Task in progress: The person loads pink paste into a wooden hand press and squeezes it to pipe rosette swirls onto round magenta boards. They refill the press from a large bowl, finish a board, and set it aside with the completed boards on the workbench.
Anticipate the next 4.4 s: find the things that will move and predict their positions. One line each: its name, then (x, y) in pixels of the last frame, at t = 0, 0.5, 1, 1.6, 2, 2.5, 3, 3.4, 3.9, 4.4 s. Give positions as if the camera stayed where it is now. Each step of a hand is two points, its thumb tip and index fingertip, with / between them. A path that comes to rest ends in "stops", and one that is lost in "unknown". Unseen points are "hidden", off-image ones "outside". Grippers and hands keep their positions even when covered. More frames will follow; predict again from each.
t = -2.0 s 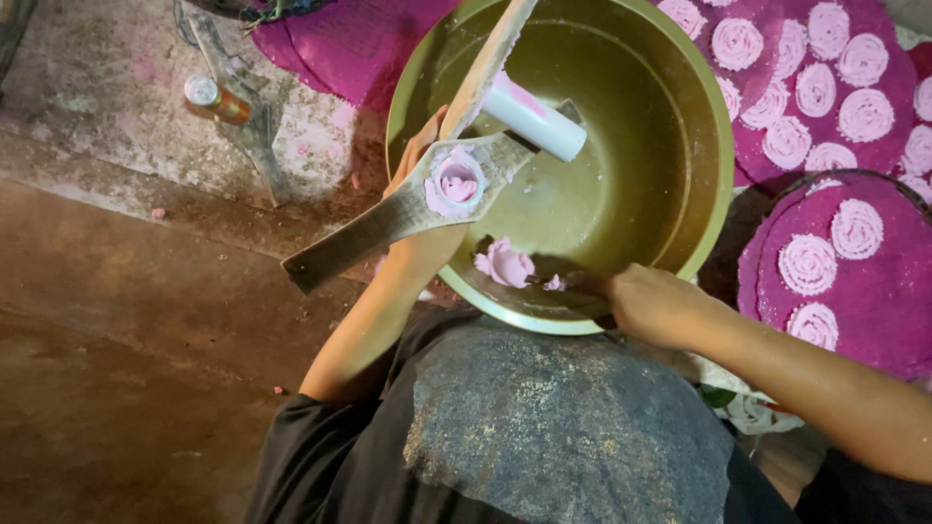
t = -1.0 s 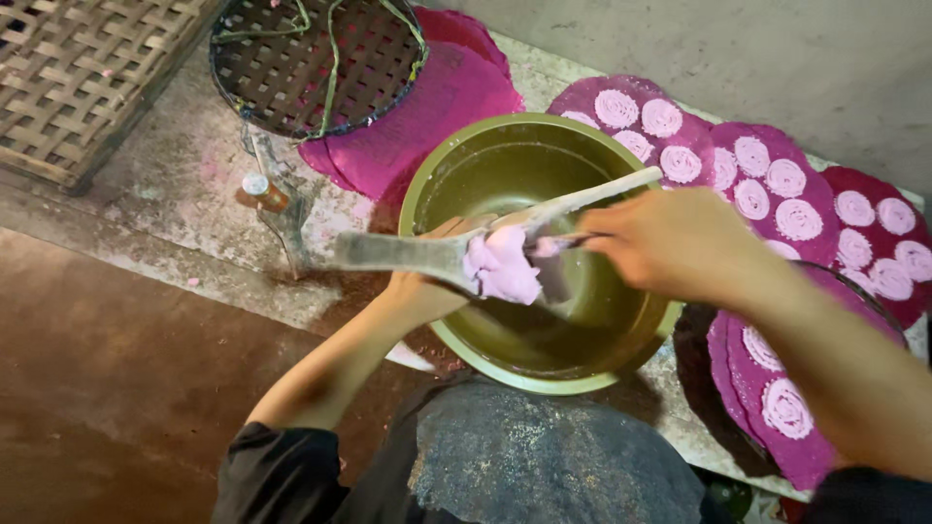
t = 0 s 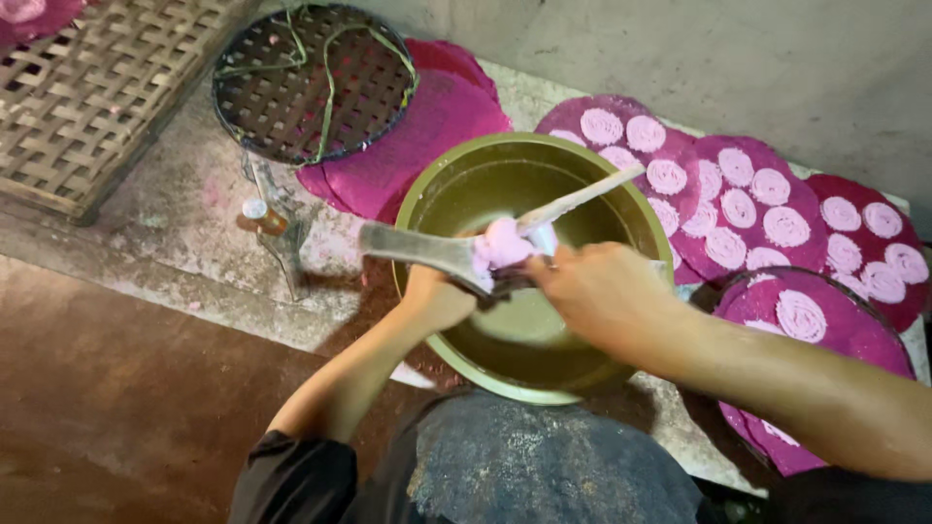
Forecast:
wooden press half with barrel and brass nozzle: (463, 259) (468, 259) (465, 244) (471, 258) (442, 250) (416, 220) (438, 202) (450, 198) (485, 245) (643, 396)
wooden press half with white plunger: (539, 218) (537, 205) (563, 200) (556, 210) (533, 174) (478, 152) (492, 123) (479, 107) (558, 171) outside
metal knife: (524, 277) (518, 272) (533, 258) (526, 273) (558, 223) (546, 236) (522, 271) (525, 256) (566, 314) (566, 314)
left hand: (502, 258)/(505, 235) (502, 263)/(490, 222) (509, 242)/(512, 221) (516, 266)/(518, 214) (486, 235)/(475, 175) (470, 226)/(462, 199) (474, 201)/(465, 153) (476, 190)/(426, 125) (495, 283)/(501, 273) (696, 462)/(692, 413)
right hand: (575, 282)/(557, 264) (563, 281)/(555, 267) (585, 274)/(573, 253) (554, 295)/(552, 280) (641, 256)/(656, 247) (599, 258)/(590, 239) (540, 295)/(529, 251) (530, 285)/(522, 247) (576, 295)/(554, 250) outside/(866, 517)

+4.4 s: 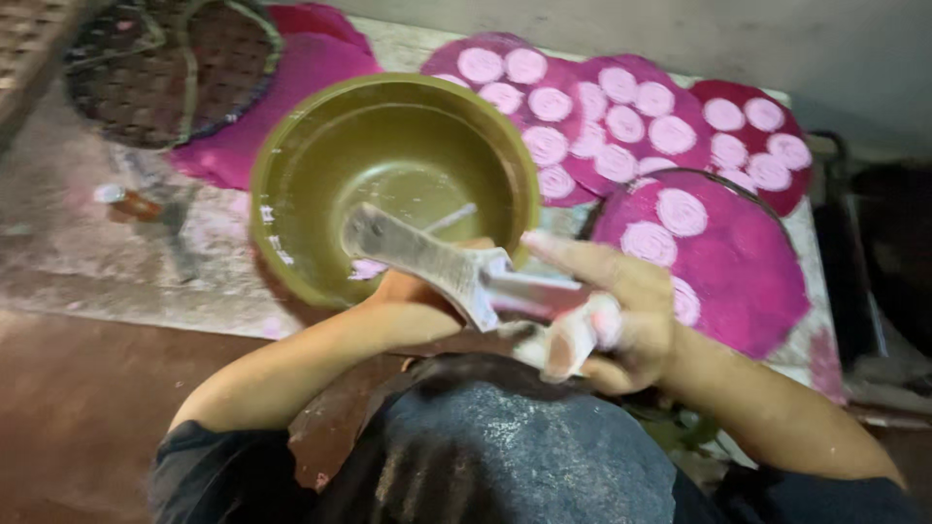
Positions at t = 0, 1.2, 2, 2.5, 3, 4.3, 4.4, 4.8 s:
wooden press half with barrel and brass nozzle: (466, 279) (833, 340) (787, 296) (783, 291) (779, 279) (916, 320) outside (872, 308)
wooden press half with white plunger: (582, 323) (917, 335) (843, 290) (839, 285) (832, 275) outside outside outside
small piece of pink paste: hidden hidden hidden hidden (758, 313) (726, 326) (724, 310) (541, 247)
left hand: (513, 326)/(519, 288) (802, 227)/(827, 221) (749, 168)/(765, 180) (741, 165)/(757, 177) (737, 155)/(751, 168) (717, 330)/(733, 313) (715, 311)/(731, 299) (676, 218)/(670, 181)
right hand: (570, 343)/(564, 302) outside/(850, 396) (890, 341)/(834, 379) (884, 335)/(844, 382) (877, 319)/(845, 370) outside/(903, 354) outside/(927, 358) outside/(874, 365)

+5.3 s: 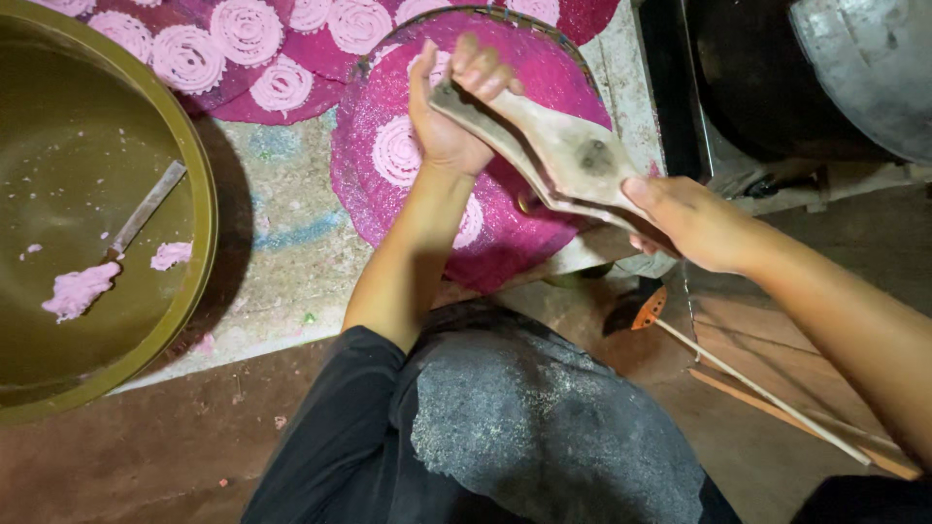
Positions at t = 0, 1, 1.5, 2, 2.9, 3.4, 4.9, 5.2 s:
wooden press half with barrel and brass nozzle: (539, 179) (516, 171) (510, 175) (511, 159) (601, 135) (641, 152) (440, 275) (355, 439)
wooden press half with white plunger: (582, 154) (561, 142) (555, 146) (552, 134) (645, 118) (682, 149) (512, 340) (451, 418)
left hand: (427, 43)/(453, 73) (383, 11)/(426, 43) (379, 16)/(421, 46) outside/(421, 30) (549, 161)/(555, 132) (497, 155)/(504, 143) (518, 323)/(521, 299) (406, 446)/(399, 395)
right hand: (634, 187)/(629, 238) (622, 175)/(622, 228) (609, 179)/(614, 230) (607, 172)/(598, 209) (686, 167)/(658, 202) (712, 205)/(645, 213) (579, 293)/(543, 192) (500, 392)/(511, 355)

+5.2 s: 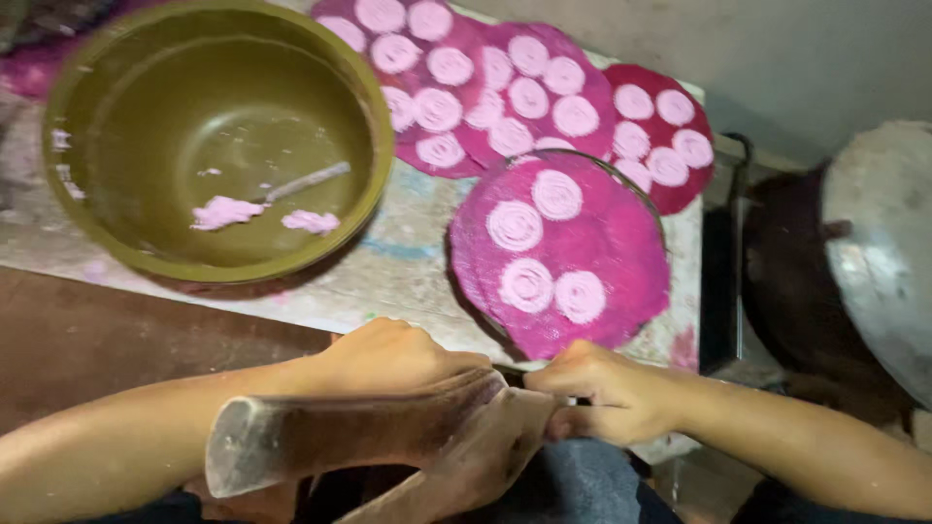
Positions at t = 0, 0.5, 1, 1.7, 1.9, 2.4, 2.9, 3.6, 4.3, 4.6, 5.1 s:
wooden press half with barrel and brass nozzle: (422, 415) (174, 231) (56, 182) (66, 154) (33, 149) (70, 168) (130, 159) (142, 161) (64, 113) (55, 99) (85, 80)
wooden press half with white plunger: (492, 444) (305, 204) (81, 80) (75, 56) (34, 43) (86, 63) (206, 109) (214, 104) (95, 22) outside outside
metal knife: (291, 186) (291, 186) (291, 186) (291, 186) (289, 206) (255, 154) (178, 147) (158, 153) (118, 85) (157, 140) (219, 153)
small piece of pink paste: (310, 221) (310, 221) (237, 196) (122, 156) (90, 149) hidden hidden hidden hidden hidden hidden
left hand: (465, 437)/(468, 398) (157, 243)/(205, 243) (123, 179)/(84, 142) (115, 140)/(62, 91) (90, 130)/(20, 76) (103, 140)/(37, 93) (180, 182)/(178, 153) (184, 157)/(189, 122) (127, 121)/(114, 77) (110, 82)/(16, 9) (118, 79)/(29, 18)
right hand: (549, 433)/(559, 414) (361, 152)/(360, 142) (305, 233)/(307, 232) (241, 169)/(204, 150) (314, 208)/(307, 189) (282, 153)/(272, 157) (250, 157)/(220, 138) (198, 161)/(189, 140) (189, 122)/(175, 94) (210, 172)/(176, 121) (259, 176)/(247, 150)

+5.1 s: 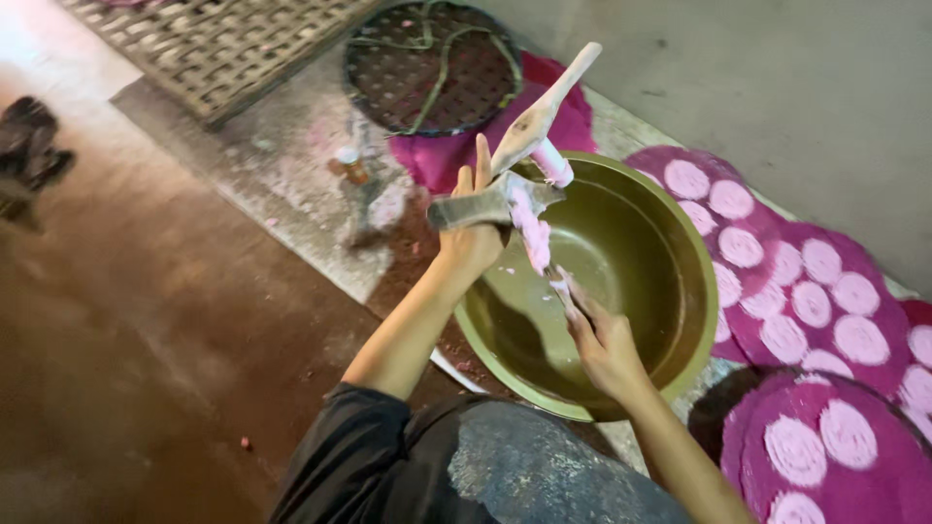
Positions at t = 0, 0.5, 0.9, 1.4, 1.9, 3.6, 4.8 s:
wooden press half with barrel and brass nozzle: (495, 204) (580, 257) (702, 416) outside outside (655, 336) outside
wooden press half with white plunger: (527, 131) (654, 195) outside outside outside (704, 354) outside
metal knife: (562, 291) (583, 310) stops
left hand: (513, 207)/(491, 157) (584, 289)/(588, 290) (697, 461)/(734, 433) outside outside unknown
right hand: (579, 317)/(572, 288) (650, 303)/(651, 269) outside outside outside (723, 453)/(689, 389) outside

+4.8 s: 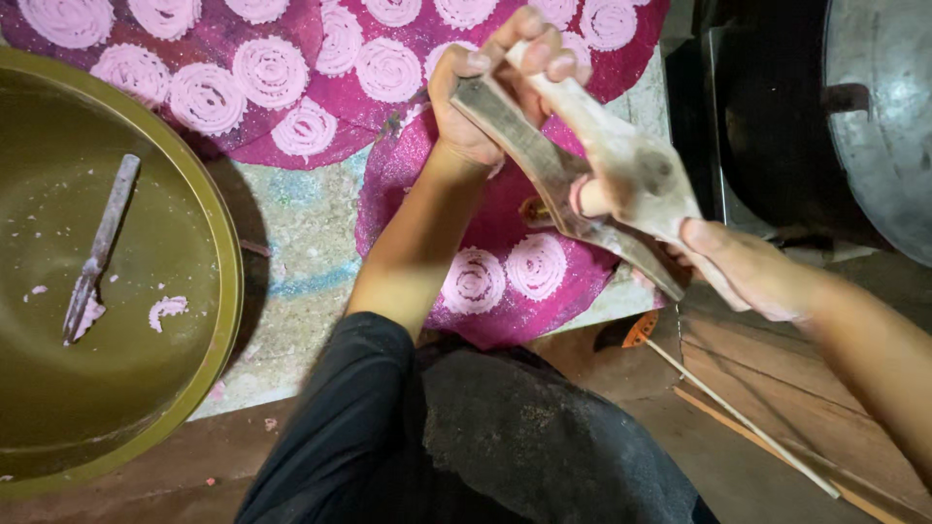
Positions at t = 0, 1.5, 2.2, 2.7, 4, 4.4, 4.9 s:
wooden press half with barrel and brass nozzle: (571, 201) (568, 174) (576, 169) (602, 136) (642, 221) (650, 229) (643, 229)
wooden press half with white plunger: (641, 169) (625, 144) (637, 142) (657, 134) (690, 212) (700, 218) (695, 219)
left hand: (480, 61)/(515, 44) (467, 9)/(503, 23) outside/(549, 4) (531, 159)/(537, 131) (580, 68)/(600, 98) (587, 69)/(610, 100) (588, 74)/(612, 102)
right hand: (688, 227)/(633, 242) (660, 201)/(636, 235) (672, 201)/(647, 241) (680, 196)/(640, 204) (716, 260)/(683, 282) (737, 267)/(699, 302) (733, 265)/(697, 297)

